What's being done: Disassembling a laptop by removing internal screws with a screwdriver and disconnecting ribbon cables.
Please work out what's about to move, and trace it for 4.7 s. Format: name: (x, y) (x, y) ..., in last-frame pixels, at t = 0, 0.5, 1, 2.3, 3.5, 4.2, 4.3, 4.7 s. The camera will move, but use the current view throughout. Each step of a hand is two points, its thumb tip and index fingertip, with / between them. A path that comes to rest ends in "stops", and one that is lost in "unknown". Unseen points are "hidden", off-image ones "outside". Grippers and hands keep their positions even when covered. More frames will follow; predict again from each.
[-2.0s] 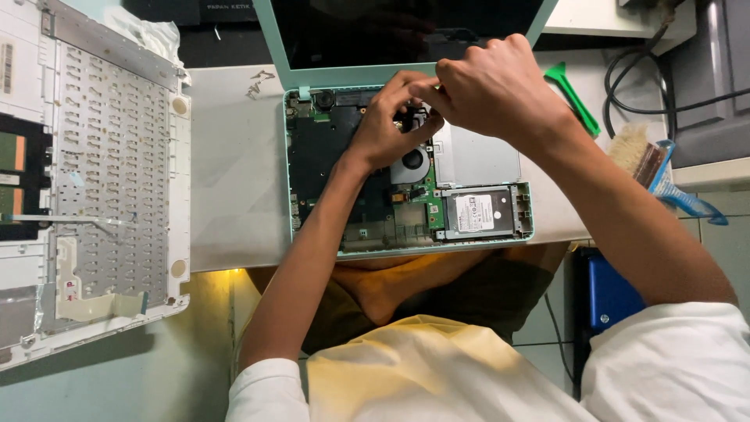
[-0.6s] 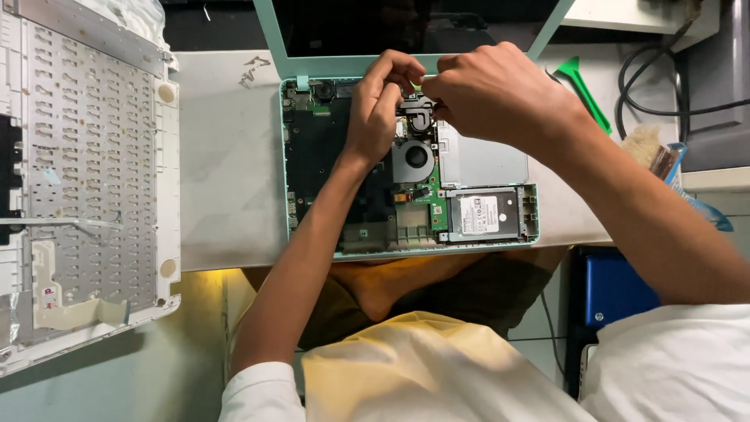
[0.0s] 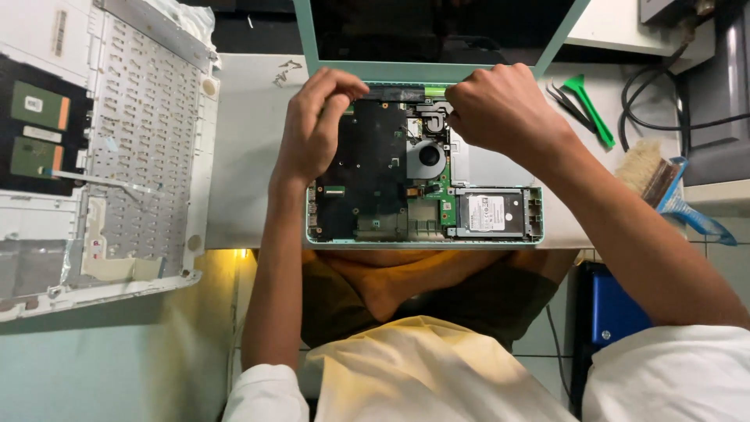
orange and black screwdriver: (452, 104) (459, 107) (509, 102) (474, 176) (419, 178) (414, 168) (408, 160) (407, 155)
left hand: (343, 96)/(366, 96) (328, 157)/(325, 124) (360, 188)/(366, 167) (407, 209)/(406, 181) (399, 211)/(395, 184) (407, 184)/(411, 165) (407, 181)/(417, 166) (409, 185)/(407, 139)
right hand: (460, 101)/(481, 117) (459, 108)/(477, 105) (488, 115)/(496, 97) (460, 183)/(462, 170) (417, 186)/(417, 184) (393, 176)/(417, 155) (392, 159)/(408, 138) (404, 149)/(439, 165)

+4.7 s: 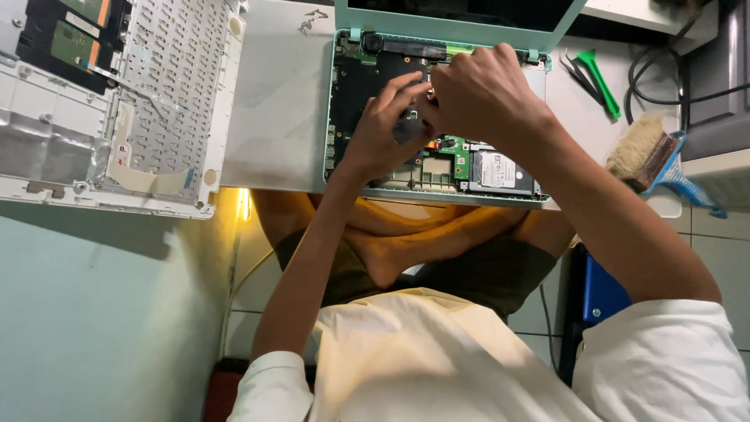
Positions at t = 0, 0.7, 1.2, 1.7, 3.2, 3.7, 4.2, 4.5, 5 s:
orange and black screwdriver: (432, 98) (434, 112) hidden hidden (576, 116) (579, 116) (472, 150) (464, 148) (505, 126)
left hand: (429, 133)/(432, 85) (426, 129)/(431, 107) (401, 123)/(417, 98) (402, 108)/(416, 98) (421, 183)/(426, 160) (422, 182)/(425, 161) (413, 168)/(417, 153) stops
right hand: (429, 93)/(463, 108) (430, 117)/(431, 101) (435, 107)/(447, 118) (435, 118)/(461, 120) (569, 112)/(573, 102) (572, 112)/(577, 102) (460, 155)/(461, 146) (453, 154)/(454, 145) (426, 158)/(433, 151)

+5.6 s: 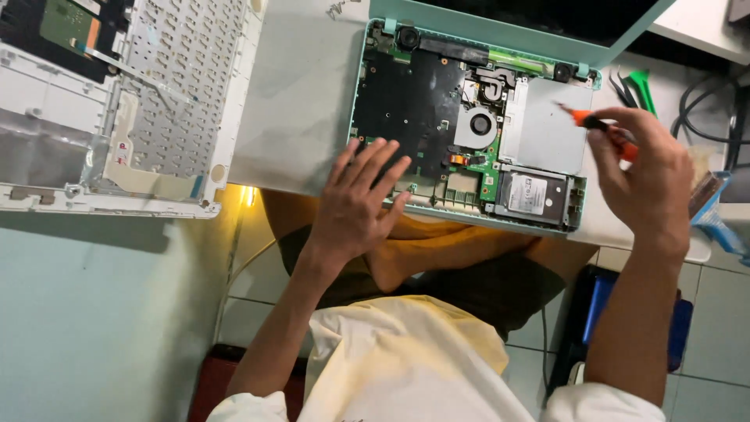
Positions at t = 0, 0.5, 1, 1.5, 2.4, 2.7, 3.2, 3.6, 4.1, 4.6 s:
orange and black screwdriver: (604, 130) (614, 162) (615, 151) stops
left hand: (409, 191)/(409, 160) (393, 185)/(388, 144) (507, 17)/(509, 13) (439, 83)/(449, 90) (436, 90)/(445, 94) (437, 92)/(446, 93) (445, 88)/(453, 95) (444, 84)/(457, 95) (442, 84)/(444, 89) (443, 88)/(449, 97)
right hand: (591, 131)/(600, 113) (594, 173)/(615, 152) (489, 89)/(486, 88) (465, 90)/(466, 85) (459, 95)/(468, 87) (460, 96)/(468, 89) (461, 100)/(466, 92) stops

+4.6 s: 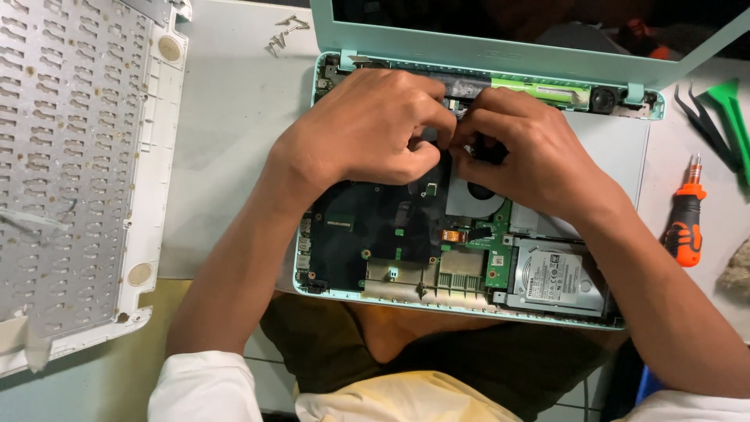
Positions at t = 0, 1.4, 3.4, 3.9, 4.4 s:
left hand: (422, 146)/(435, 153) (416, 91)/(404, 109) unknown
right hand: (459, 154)/(461, 143) (458, 148)/(454, 142) (465, 146)/(458, 140) (462, 147)/(457, 138) (507, 107)/(488, 94)

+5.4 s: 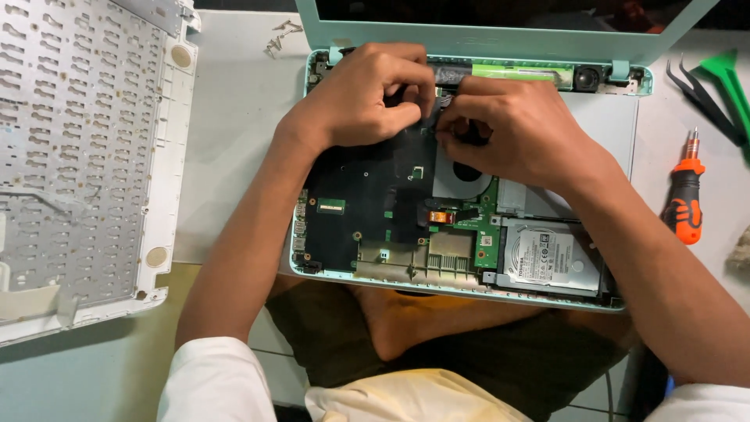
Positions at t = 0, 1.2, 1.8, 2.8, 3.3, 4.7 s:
left hand: (408, 107)/(414, 120) (410, 114)/(416, 127) (418, 121)/(422, 129) (415, 114)/(418, 136) (422, 118)/(422, 136) (426, 114)/(446, 107)
right hand: (447, 135)/(448, 129) (444, 134)/(446, 124) (446, 128)/(451, 119) (473, 83)/(470, 80) (475, 85)/(469, 85) (477, 114)/(477, 112)

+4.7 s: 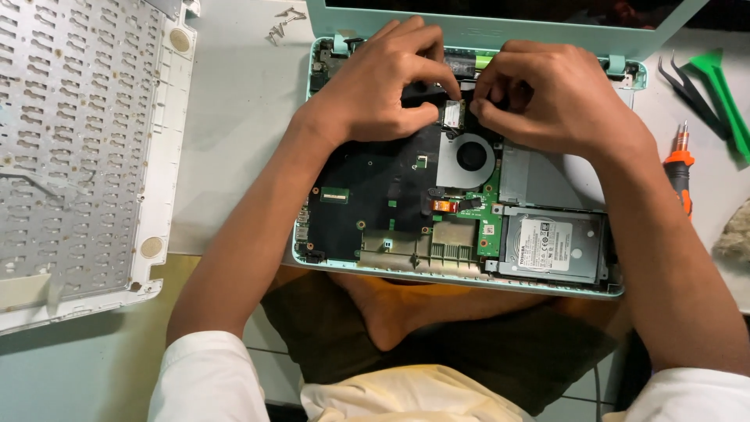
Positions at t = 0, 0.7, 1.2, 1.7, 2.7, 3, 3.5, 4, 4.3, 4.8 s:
left hand: (433, 104)/(453, 97) (435, 111)/(457, 102) (438, 120)/(456, 100) (439, 117)/(458, 103) (432, 110)/(461, 93) (432, 107)/(460, 102) (437, 112)/(462, 103) stops

